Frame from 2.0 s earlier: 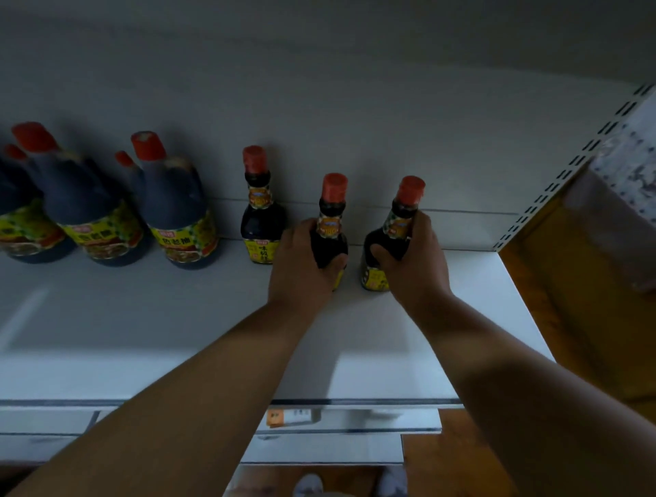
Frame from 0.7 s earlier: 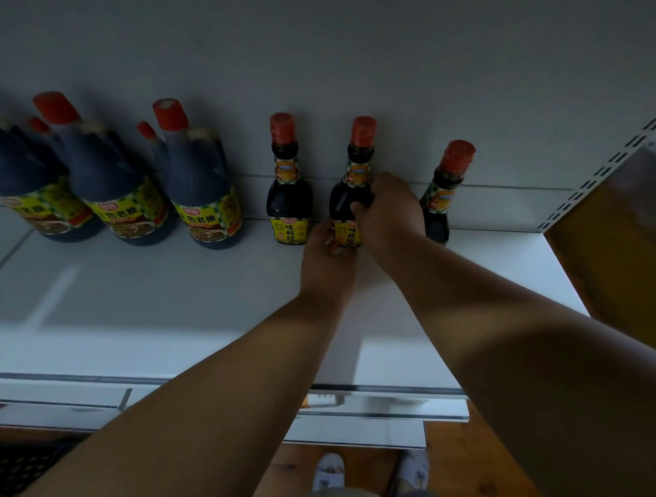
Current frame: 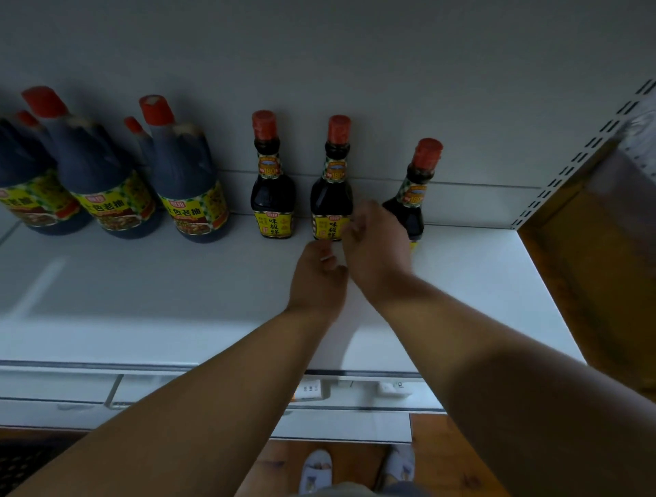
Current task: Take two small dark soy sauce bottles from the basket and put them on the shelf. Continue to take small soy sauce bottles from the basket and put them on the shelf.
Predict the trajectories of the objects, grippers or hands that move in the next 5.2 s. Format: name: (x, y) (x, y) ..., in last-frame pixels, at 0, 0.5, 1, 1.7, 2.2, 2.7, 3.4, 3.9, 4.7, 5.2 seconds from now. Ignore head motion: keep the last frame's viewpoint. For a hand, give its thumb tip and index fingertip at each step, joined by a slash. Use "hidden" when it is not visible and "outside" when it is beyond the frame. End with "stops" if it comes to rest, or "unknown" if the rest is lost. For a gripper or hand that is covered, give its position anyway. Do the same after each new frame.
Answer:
small dark soy sauce bottle, yellow label: (408, 207) (404, 213) (392, 195) stops
left hand: (347, 270)/(342, 251) (377, 250)/(385, 228) (375, 228)/(384, 218) (375, 261)/(372, 234) (303, 376)/(292, 338) outside outside outside outside/(48, 496) outside
right hand: (350, 224)/(354, 224) (408, 222)/(418, 206) (397, 203)/(408, 190) (398, 229)/(406, 210) (327, 339)/(324, 302) outside outside outside outside outside

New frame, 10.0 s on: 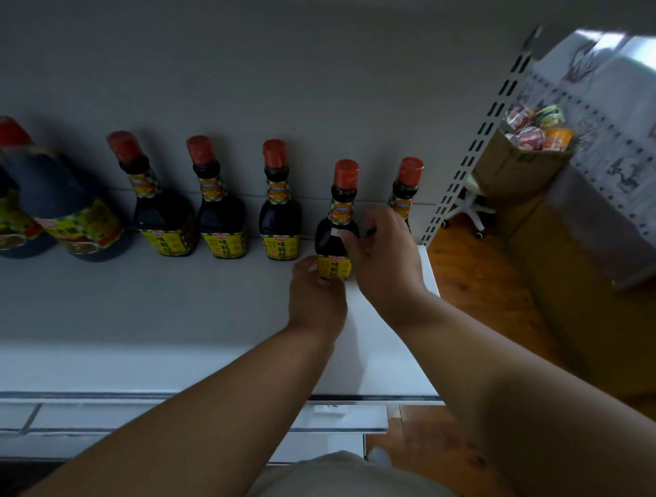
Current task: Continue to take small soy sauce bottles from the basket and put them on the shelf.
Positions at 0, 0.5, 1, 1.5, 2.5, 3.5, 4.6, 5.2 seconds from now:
small dark soy sauce bottle, yellow label: (336, 234) (335, 218) (337, 214) (338, 214) (338, 214) (338, 214) hidden hidden
small dark soy sauce bottle, yellow label: (402, 203) (402, 203) (402, 203) (391, 226) (402, 219) (423, 236) hidden hidden
left hand: (331, 278)/(317, 258) (337, 269)/(337, 245) (330, 265)/(334, 241) (364, 273)/(363, 249) (383, 262)/(384, 235) (325, 336)/(333, 301) outside outside
right hand: (347, 230)/(360, 222) (339, 200)/(352, 195) (343, 195)/(356, 189) (392, 224)/(403, 225) (398, 209)/(409, 198) (370, 300)/(375, 274) outside outside

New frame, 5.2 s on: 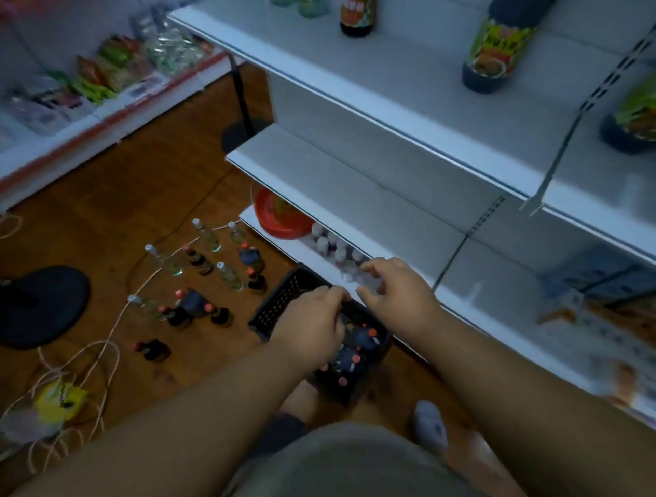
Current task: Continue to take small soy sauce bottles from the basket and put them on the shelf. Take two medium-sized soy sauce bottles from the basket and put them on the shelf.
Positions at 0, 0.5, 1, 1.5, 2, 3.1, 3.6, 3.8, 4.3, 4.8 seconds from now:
medium soy sauce bottle, orange label: hidden hidden (325, 367) (327, 366) (312, 326) (296, 140) (292, 54) (292, 7) (314, 2) outside
medium soy sauce bottle, orange label: (343, 382) (343, 382) (343, 382) (338, 374) (337, 341) (395, 167) (372, 78) (358, 41) (355, 22) (397, 8)
left hand: (340, 314)/(349, 293) (319, 329)/(329, 319) (324, 364)/(329, 357) (324, 364)/(330, 357) (315, 327)/(315, 316) (340, 14)/(330, 46) outside outside outside outside
right hand: (356, 286)/(359, 266) (346, 334)/(355, 326) (340, 378)/(346, 369) (344, 379)/(341, 377) (340, 339)/(344, 338) (395, 43)/(416, 62) outside outside outside outside

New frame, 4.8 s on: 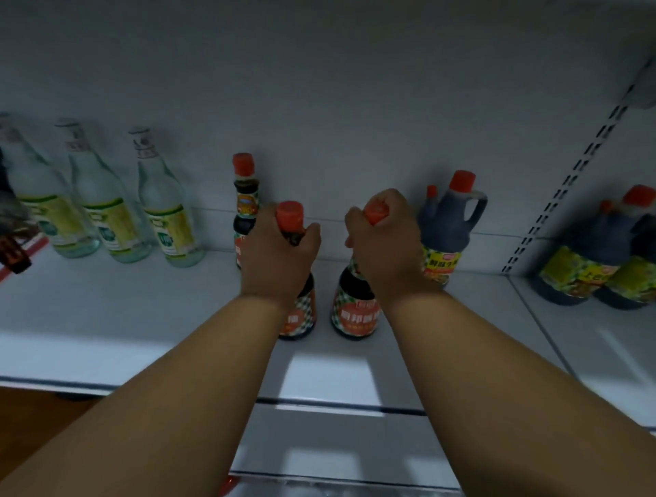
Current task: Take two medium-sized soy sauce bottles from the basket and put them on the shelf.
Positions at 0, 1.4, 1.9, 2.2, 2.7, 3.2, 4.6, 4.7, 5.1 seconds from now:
medium soy sauce bottle, orange label: (295, 287) (307, 242) (307, 235) (310, 231) stops
medium soy sauce bottle, orange label: (358, 287) (369, 232) (369, 232) (369, 232) (369, 232) (368, 236) (363, 234) stops
left hand: (315, 223)/(295, 220) (307, 280)/(278, 256) (297, 292)/(286, 251) (299, 290)/(293, 250) (305, 291)/(295, 251) (347, 303)/(347, 263) (385, 430)/(397, 359) (386, 479)/(400, 397) outside
right hand: (351, 210)/(364, 218) (334, 249)/(350, 243) (309, 231)/(317, 221) (317, 226)/(320, 218) (314, 230)/(322, 223) (388, 263)/(386, 254) (475, 401)/(470, 336) (494, 447)/(483, 370) outside

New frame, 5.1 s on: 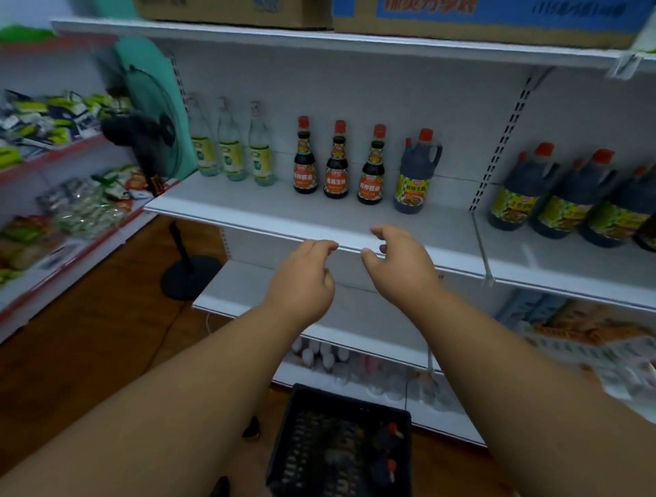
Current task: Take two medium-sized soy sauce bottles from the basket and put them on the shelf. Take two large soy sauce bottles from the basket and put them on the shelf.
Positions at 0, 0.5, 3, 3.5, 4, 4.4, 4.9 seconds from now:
large soy sauce jug with handle: (383, 471) hidden (345, 448) (348, 429) (398, 350) (415, 256) (443, 204)
large soy sauce jug with handle: (386, 438) (386, 438) (375, 440) (377, 429) (461, 338) (477, 250) (492, 204)
left hand: (324, 264)/(334, 238) (200, 400)/(215, 371) (344, 440)/(343, 443) (353, 405)/(349, 425) (406, 301)/(404, 329) (420, 215)/(434, 225) (432, 169)/(443, 178)
right hand: (364, 245)/(372, 224) (236, 378)/(244, 357) (377, 454)/(377, 451) (384, 426)/(391, 444) (466, 301)/(474, 330) (503, 226)/(513, 239) (500, 183)/(515, 188)

